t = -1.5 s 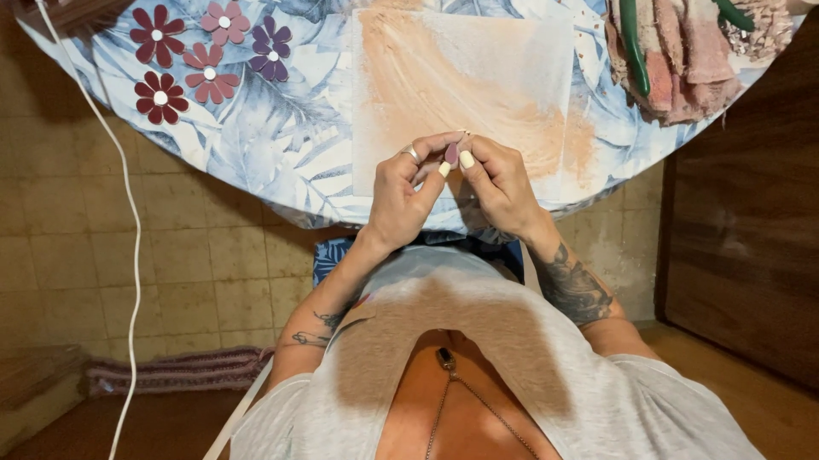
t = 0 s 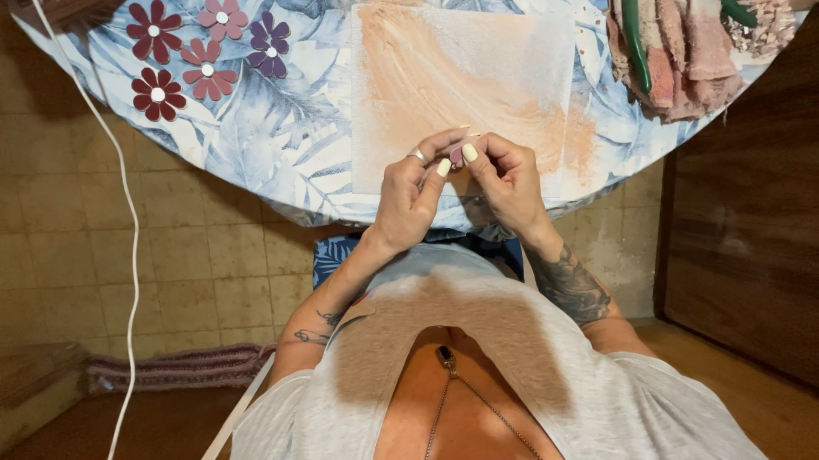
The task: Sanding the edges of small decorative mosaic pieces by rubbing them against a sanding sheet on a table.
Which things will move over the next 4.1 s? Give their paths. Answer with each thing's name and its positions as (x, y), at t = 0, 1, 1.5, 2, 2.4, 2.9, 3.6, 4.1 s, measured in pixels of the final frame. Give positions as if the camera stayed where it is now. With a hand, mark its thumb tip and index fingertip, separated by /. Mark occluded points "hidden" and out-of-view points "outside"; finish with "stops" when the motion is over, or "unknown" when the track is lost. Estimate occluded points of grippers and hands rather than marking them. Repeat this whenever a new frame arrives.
small purple petal-shaped mosaic piece: (457, 156) (458, 163) hidden hidden hidden hidden (444, 137) (441, 142)
left hand: (442, 162)/(463, 130) (443, 167)/(464, 151) (400, 198)/(422, 179) (399, 219)/(420, 184) (408, 211)/(418, 179) (443, 140)/(440, 139) (424, 134)/(447, 117) (421, 141)/(444, 123)
right hand: (460, 140)/(465, 172) (461, 163)/(467, 188) (481, 175)/(492, 180) (383, 107)/(401, 116) (559, 132)/(560, 134) (443, 151)/(443, 172) (445, 142)/(441, 164) (444, 167)/(443, 165)

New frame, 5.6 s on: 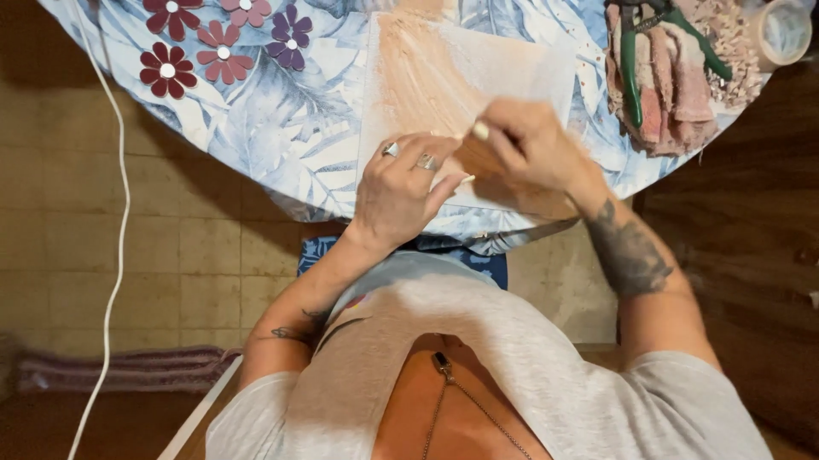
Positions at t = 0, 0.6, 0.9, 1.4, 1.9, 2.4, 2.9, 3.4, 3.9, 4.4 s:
small purple petal-shaped mosaic piece: hidden hidden hidden hidden (494, 114) (384, 99) (268, 83) hidden hidden hidden
left hand: (463, 172)/(457, 145) (466, 192)/(458, 145) (466, 193)/(459, 147) (464, 195)/(460, 146) (468, 174)/(457, 143) (368, 117)/(373, 125) (242, 77)/(258, 98) (205, 84)/(212, 85) (243, 104)/(245, 99) (243, 105)/(247, 108)
right hand: (486, 131)/(488, 136) (531, 87)/(525, 88) (489, 69)/(488, 71) (546, 91)/(551, 91) (498, 106)/(503, 131) (389, 122)/(399, 143) (269, 86)/(270, 74) (225, 28)/(226, 14) (244, 37)/(244, 24) (237, 35)/(231, 26)

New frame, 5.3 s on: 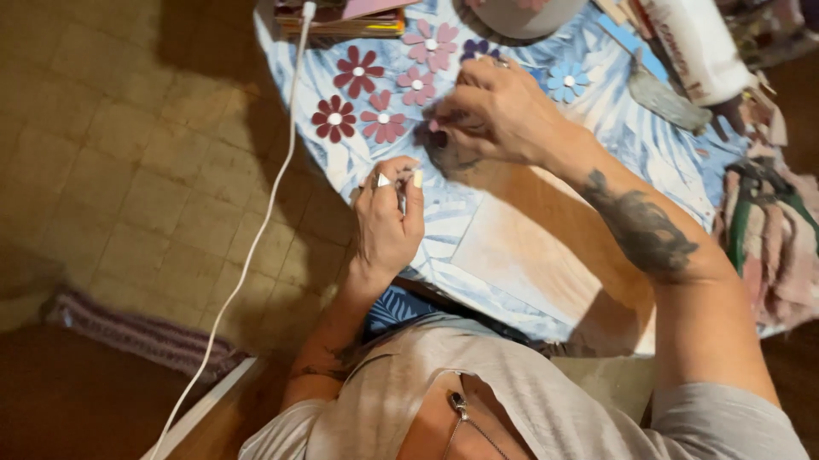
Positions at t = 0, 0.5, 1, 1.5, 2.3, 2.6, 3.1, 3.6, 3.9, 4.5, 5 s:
small purple petal-shaped mosaic piece: (436, 129) (585, 231) (626, 259) (635, 273) hidden hidden hidden hidden hidden hidden (633, 273)
left hand: (412, 180)/(414, 165) (585, 228)/(573, 243) (623, 259)/(616, 259) (621, 282)/(649, 263) (573, 332)/(589, 299) (570, 338)/(589, 301) (572, 342)/(589, 298) (569, 347)/(589, 298) (571, 357)/(588, 297) (574, 354)/(588, 301) (609, 280)/(654, 259)
right hand: (447, 132)/(439, 107) (623, 225)/(618, 209) (632, 252)/(611, 264) (639, 268)/(628, 286) (560, 140)/(568, 154) (623, 309)/(630, 308) (577, 239)/(579, 237) (551, 152)/(551, 154) (619, 302)/(623, 308) (634, 304)/(633, 302) (641, 270)/(628, 280)

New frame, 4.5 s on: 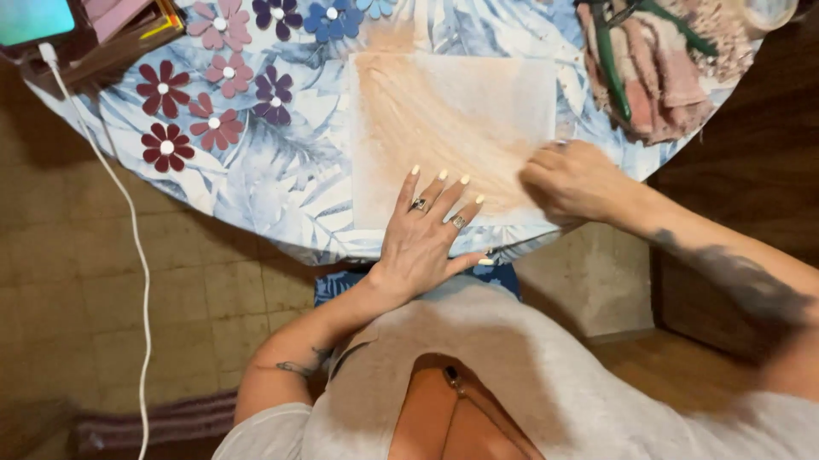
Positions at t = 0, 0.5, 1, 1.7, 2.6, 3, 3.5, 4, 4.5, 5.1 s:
left hand: (489, 259)/(480, 204) (470, 178)/(495, 139) (488, 179)/(475, 174) (493, 229)/(489, 194) (477, 264)/(474, 211) (476, 263)/(476, 210) (471, 264)/(474, 209) (471, 264)/(476, 206) (469, 262)/(473, 205) (474, 196)/(469, 150)
right hand: (532, 185)/(531, 184) (497, 154)/(495, 169) (491, 163)/(494, 181) (510, 180)/(512, 185) (472, 174)/(482, 173) (382, 98)/(387, 92) (491, 178)/(497, 172) (501, 186)/(508, 184) (384, 114)/(388, 110) (497, 160)/(495, 174)

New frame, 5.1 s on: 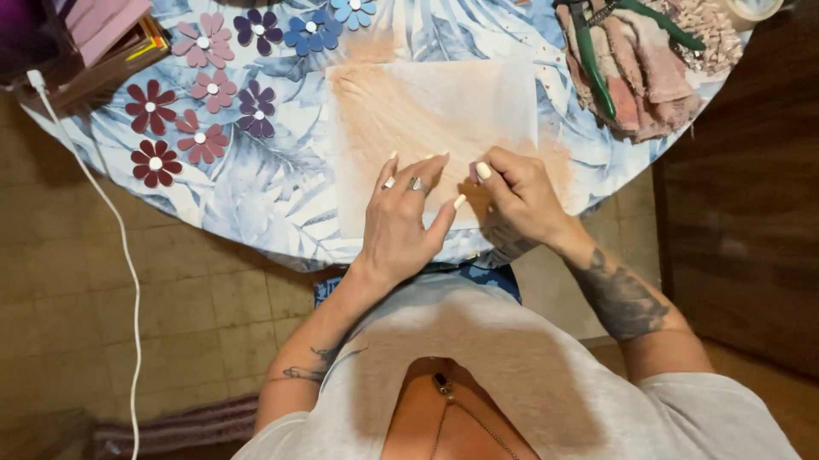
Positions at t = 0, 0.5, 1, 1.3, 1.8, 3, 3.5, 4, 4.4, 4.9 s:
small purple petal-shaped mosaic piece: (475, 171) (460, 183) hidden hidden hidden (435, 167) (435, 172) hidden hidden hidden
left hand: (454, 204)/(446, 159) (450, 186)/(457, 172) (445, 213)/(438, 185) (451, 234)/(441, 190) (454, 243)/(440, 193) (433, 196)/(431, 154) (432, 188)/(432, 159) (442, 220)/(434, 176) (451, 233)/(435, 178) (449, 242)/(433, 181)
right hand: (476, 168)/(476, 181) (464, 172)/(468, 192) (451, 168)/(463, 180) (378, 143)/(396, 139) (483, 143)/(487, 153) (436, 156)/(445, 177) (437, 161)/(447, 179) (493, 176)/(503, 173) (382, 94)/(391, 89) (406, 130)/(416, 123)

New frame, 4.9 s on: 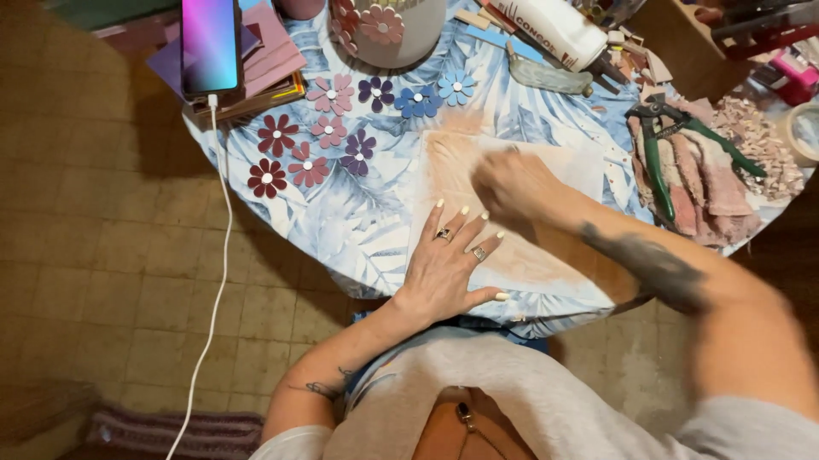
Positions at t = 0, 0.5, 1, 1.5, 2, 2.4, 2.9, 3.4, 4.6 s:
left hand: (505, 296)/(499, 238) (502, 261)/(497, 220) (507, 220)/(511, 193) (495, 272)/(488, 232) (498, 280)/(488, 233) (498, 288)/(486, 234) (500, 293)/(489, 236) (497, 219)/(502, 196) (498, 284)/(488, 231)
right hand: (480, 190)/(490, 186) (573, 214)/(568, 204) (514, 195)/(516, 213) (556, 240)/(569, 243) (486, 209)/(495, 208) (468, 193)/(479, 193) (599, 201)/(599, 212) (513, 197)/(515, 215) (537, 235)/(534, 230)

